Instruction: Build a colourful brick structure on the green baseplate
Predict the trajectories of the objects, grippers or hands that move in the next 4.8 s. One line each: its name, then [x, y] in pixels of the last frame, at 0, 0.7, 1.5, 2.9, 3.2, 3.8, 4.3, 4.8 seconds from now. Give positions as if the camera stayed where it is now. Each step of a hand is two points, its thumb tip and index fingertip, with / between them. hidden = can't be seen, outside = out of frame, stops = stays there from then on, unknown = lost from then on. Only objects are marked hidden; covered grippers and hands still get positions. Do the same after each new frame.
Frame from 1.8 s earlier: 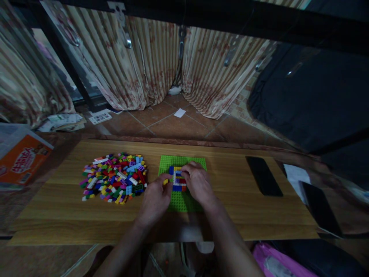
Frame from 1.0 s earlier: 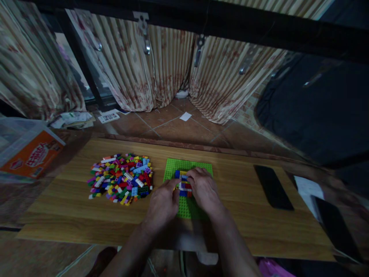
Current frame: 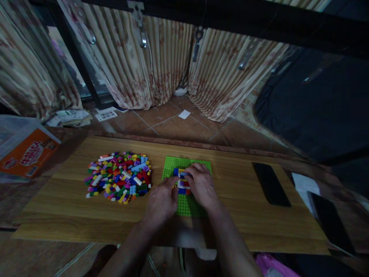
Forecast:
yellow brick: hidden hidden hidden hidden hidden [172, 176] [186, 175] [197, 175]
left hand: [175, 187]/[180, 178] [176, 188]/[180, 179] [177, 182]/[180, 175] [178, 179]/[179, 171] [164, 176]/[168, 166] [176, 180]/[173, 166] [174, 178]/[170, 165] [169, 181]/[172, 171]
right hand: [186, 175]/[183, 176] [187, 175]/[181, 178] [198, 172]/[197, 167] [197, 172]/[195, 168] [197, 176]/[196, 171] [179, 184]/[175, 171] [187, 182]/[186, 172] [197, 180]/[197, 172]

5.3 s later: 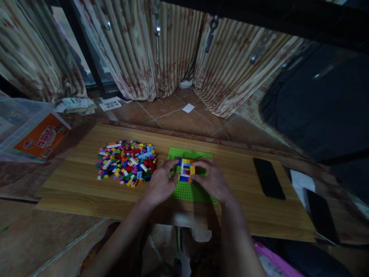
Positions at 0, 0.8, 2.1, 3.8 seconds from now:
left hand: [176, 174]/[180, 161] [187, 182]/[191, 172] [190, 188]/[194, 174] [172, 191]/[188, 188]
right hand: [193, 174]/[192, 166] [198, 165]/[199, 168] [197, 163]/[198, 172] [142, 181]/[141, 176]

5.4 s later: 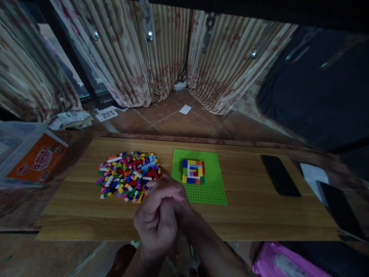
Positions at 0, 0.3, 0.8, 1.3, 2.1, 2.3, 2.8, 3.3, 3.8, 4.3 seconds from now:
light blue square brick: hidden hidden [200, 173] [205, 180] [203, 178] [204, 179] stops
left hand: [167, 197]/[181, 195] [161, 188]/[170, 187] [185, 187]/[187, 179] [199, 192]/[198, 181] [200, 190]/[200, 177] [199, 190]/[200, 176] [199, 190]/[201, 177] [200, 192]/[199, 178] [191, 183]/[187, 172] [191, 187]/[186, 172]
right hand: [154, 191]/[149, 196] [161, 190]/[159, 187] [198, 177]/[197, 177] [206, 184]/[203, 182] [200, 181]/[206, 184] [206, 174]/[210, 184] [201, 177]/[207, 183] [201, 177]/[207, 184] [219, 167]/[214, 178] [209, 169]/[203, 171]

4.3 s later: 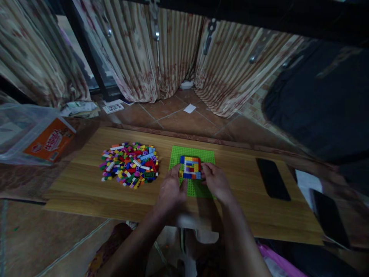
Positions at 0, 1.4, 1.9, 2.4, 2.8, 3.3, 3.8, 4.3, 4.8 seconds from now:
small orange brick: hidden hidden hidden hidden [196, 159] [200, 169] stops
left hand: [184, 180]/[182, 165] [183, 191]/[195, 182] [177, 189]/[190, 185] [164, 178]/[174, 171] [168, 176]/[176, 171] [172, 177]/[180, 172] stops

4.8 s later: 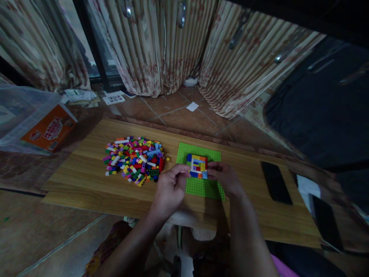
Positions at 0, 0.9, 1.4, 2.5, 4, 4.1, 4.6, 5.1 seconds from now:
small red brick: hidden hidden hidden hidden [167, 163] [168, 164] [200, 157] [206, 166]
left hand: [183, 176]/[192, 171] [204, 191]/[220, 188] [193, 187]/[210, 180] [149, 161]/[148, 158] [168, 164]/[169, 167] [167, 162]/[167, 169] [158, 158]/[161, 156] [159, 159]/[163, 156]
right hand: [206, 171]/[208, 167] [204, 161]/[205, 161] [182, 171]/[181, 173] [168, 170]/[165, 173] [170, 170]/[163, 164] [170, 169]/[163, 164] [197, 158]/[198, 152] [206, 169]/[206, 163]

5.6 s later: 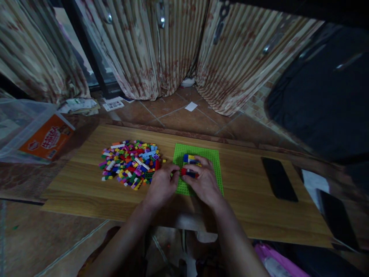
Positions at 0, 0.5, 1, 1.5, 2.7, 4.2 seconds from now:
left hand: [178, 173]/[181, 171] [179, 177]/[182, 173] [181, 175]/[183, 173] [181, 175]/[183, 177] [184, 171]/[184, 174] [181, 184]/[188, 183]
right hand: [184, 176]/[183, 168] [187, 177]/[185, 168] [187, 174]/[184, 171] [188, 174]/[183, 171] [204, 164]/[199, 159] [184, 161]/[194, 151]

